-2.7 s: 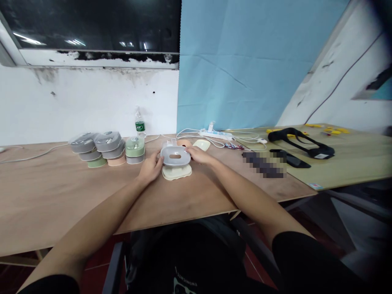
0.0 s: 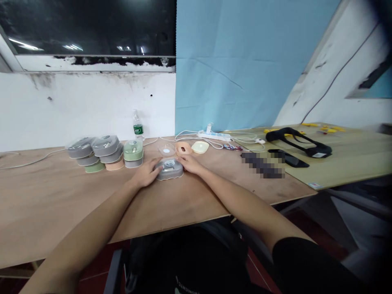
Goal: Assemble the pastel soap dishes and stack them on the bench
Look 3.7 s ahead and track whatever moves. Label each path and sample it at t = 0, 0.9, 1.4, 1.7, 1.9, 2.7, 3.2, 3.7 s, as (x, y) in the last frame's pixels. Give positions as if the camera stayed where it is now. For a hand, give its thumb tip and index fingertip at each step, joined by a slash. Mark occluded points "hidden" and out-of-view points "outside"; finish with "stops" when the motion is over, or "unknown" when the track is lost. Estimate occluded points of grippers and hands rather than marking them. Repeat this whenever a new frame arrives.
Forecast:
gray soap dish body: (169, 169) (128, 142) stops
clear soap dish lid: (168, 165) (127, 137) stops
cream soap dish base: (200, 147) (201, 146) (211, 145) (196, 171) (187, 169) (184, 175) stops
peach soap dish body: (183, 149) (183, 149) (187, 148) (185, 147) (182, 136) (184, 167) (180, 167) (180, 167)
clear soap dish lid: (166, 149) (166, 149) (166, 149) (166, 149) (166, 149) (166, 149) (165, 140) (179, 157)
left hand: (160, 168)/(162, 158) (136, 143)/(123, 138) (187, 156)/(185, 150) (183, 153)/(182, 151) (179, 142)/(175, 142) (170, 161)/(171, 159) (163, 151)/(160, 151) unknown
right hand: (176, 158)/(180, 165) (195, 154)/(195, 149) (213, 148)/(215, 146) (199, 167)/(200, 162) (191, 164)/(195, 151) (192, 163)/(192, 168) (192, 150)/(194, 140) (187, 150)/(191, 159)

